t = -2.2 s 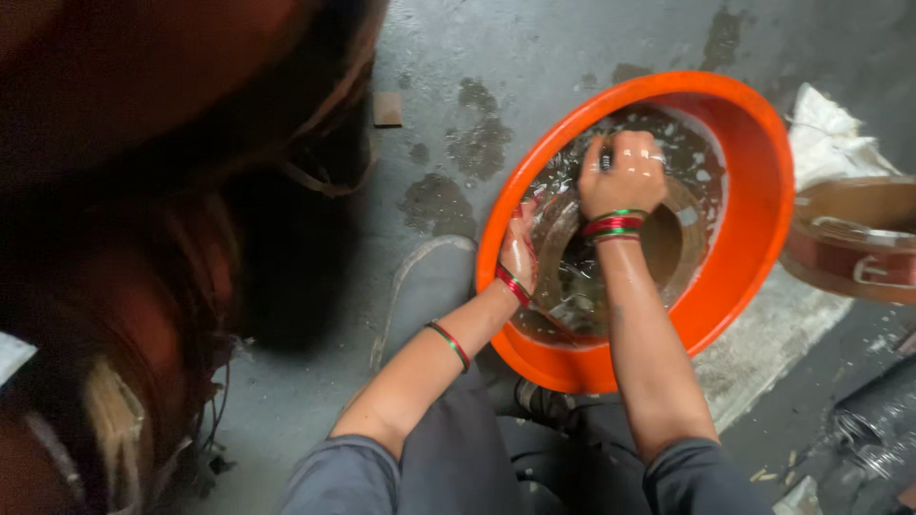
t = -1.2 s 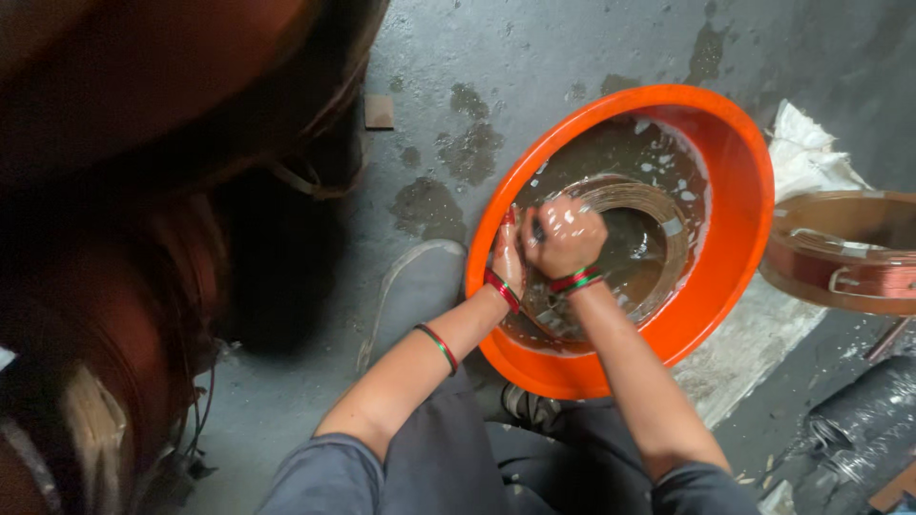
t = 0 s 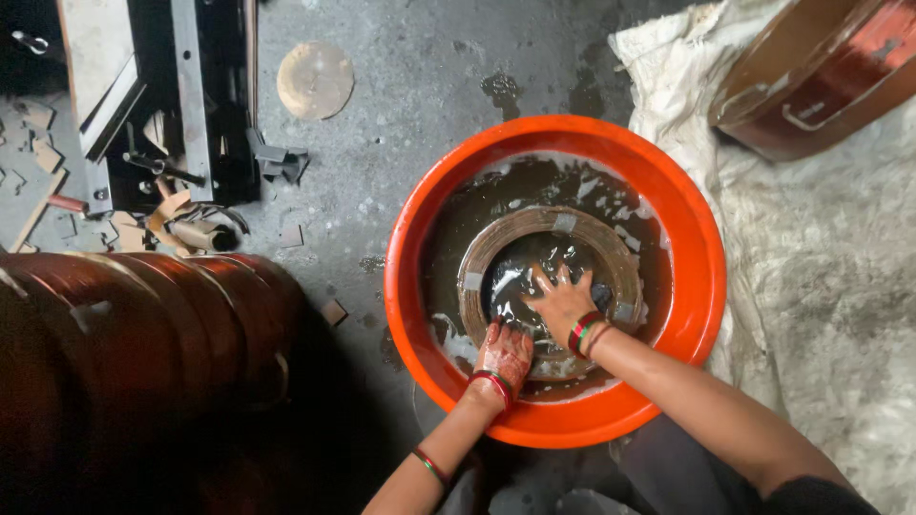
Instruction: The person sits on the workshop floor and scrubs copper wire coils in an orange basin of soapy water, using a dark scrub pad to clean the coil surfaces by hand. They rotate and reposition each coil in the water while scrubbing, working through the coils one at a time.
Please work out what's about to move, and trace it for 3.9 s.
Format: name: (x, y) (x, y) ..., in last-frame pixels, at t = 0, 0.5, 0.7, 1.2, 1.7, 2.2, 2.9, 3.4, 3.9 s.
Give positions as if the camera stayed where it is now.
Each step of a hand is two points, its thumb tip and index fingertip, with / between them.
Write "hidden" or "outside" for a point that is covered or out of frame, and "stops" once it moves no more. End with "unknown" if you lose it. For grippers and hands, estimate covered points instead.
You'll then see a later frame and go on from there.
copper wire coil with brown rims: (550, 292) (552, 288) (563, 269) (537, 312) (544, 303) (552, 313) (594, 267) (621, 257) (617, 253)
dark scrub pad: (561, 283) (579, 304) (626, 286) (628, 234) (508, 285) (557, 301) (539, 298) (554, 186) (550, 181)
left hand: (520, 356)/(521, 336) (552, 394)/(537, 357) (590, 372)/(577, 333) (487, 300)/(507, 297) (443, 340)/(473, 317) (463, 351)/(481, 337) (501, 296)/(503, 273) (522, 281)/(542, 259) (531, 275)/(540, 252)
right hand: (552, 312)/(523, 298) (575, 304)/(557, 279) (633, 308)/(610, 265) (635, 264)/(619, 214) (527, 320)/(513, 292) (553, 331)/(526, 307) (543, 317)/(522, 290) (540, 199)/(545, 198) (535, 190)/(544, 187)

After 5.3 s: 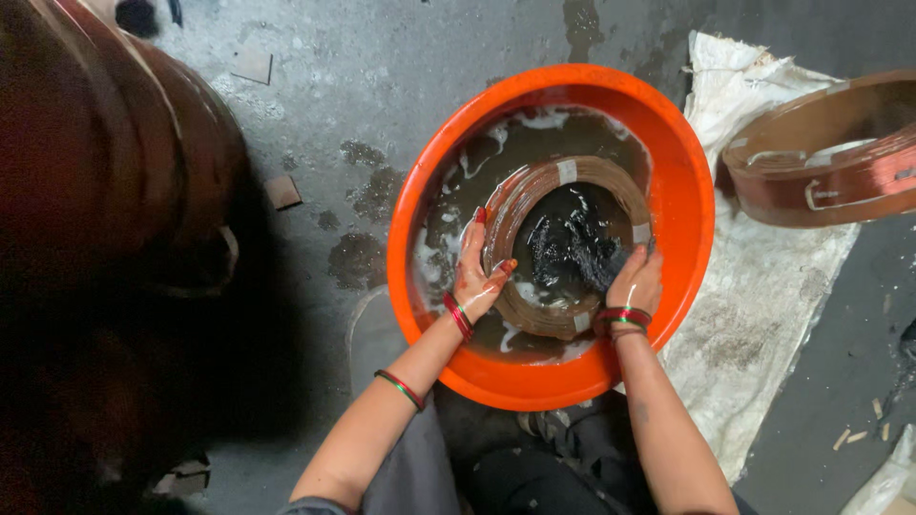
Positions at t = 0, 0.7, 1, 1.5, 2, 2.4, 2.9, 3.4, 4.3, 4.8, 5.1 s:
copper wire coil with brown rims: (567, 248) (574, 238) (580, 238) (586, 243) stops
dark scrub pad: (584, 250) (547, 242) (558, 256) (543, 228) (567, 171) (539, 192) (558, 258) (564, 227) (531, 225) (536, 215) (592, 238)
left hand: (511, 261)/(483, 215) (445, 224)/(488, 211) (450, 230)/(487, 212) (464, 222)/(494, 209) (469, 226)/(492, 216) (502, 242)/(489, 216) (543, 233)/(554, 163) (492, 229)/(496, 220) (475, 224)/(514, 207) (483, 219)/(516, 205) (541, 268)/(504, 212)
right hand: (645, 236)/(650, 235) (484, 257)/(474, 230) (490, 273)/(475, 235) (502, 197)/(501, 158) (536, 148)/(543, 131) (530, 156)/(528, 141) (568, 214)/(574, 217) (551, 205)/(558, 200) (489, 220)/(480, 187) (499, 205)/(494, 178) (668, 191)/(630, 209)

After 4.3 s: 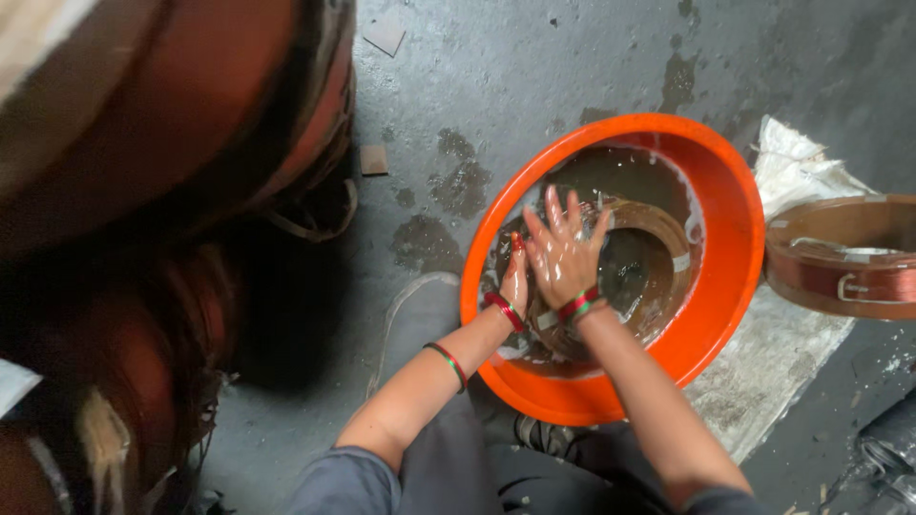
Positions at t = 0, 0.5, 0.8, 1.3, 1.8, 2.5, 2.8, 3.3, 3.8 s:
dark scrub pad: (575, 250) (585, 242) (626, 276) (601, 261) (579, 260) (613, 209) (586, 229) (604, 192) (636, 276)
left hand: (515, 236)/(552, 229) (525, 233)/(554, 228) (566, 292)/(545, 231) (581, 209)/(566, 192) (514, 227)/(546, 215) (520, 218)/(547, 206) (521, 218)/(545, 209) (537, 215)/(539, 197) (554, 293)/(530, 244)
right hand: (537, 236)/(535, 203) (553, 225)/(552, 198) (711, 251)/(668, 258) (574, 266)/(582, 229) (528, 251)/(524, 230) (558, 188)/(582, 163) (534, 216)/(565, 178) (598, 163)/(607, 147) (693, 258)/(683, 260)

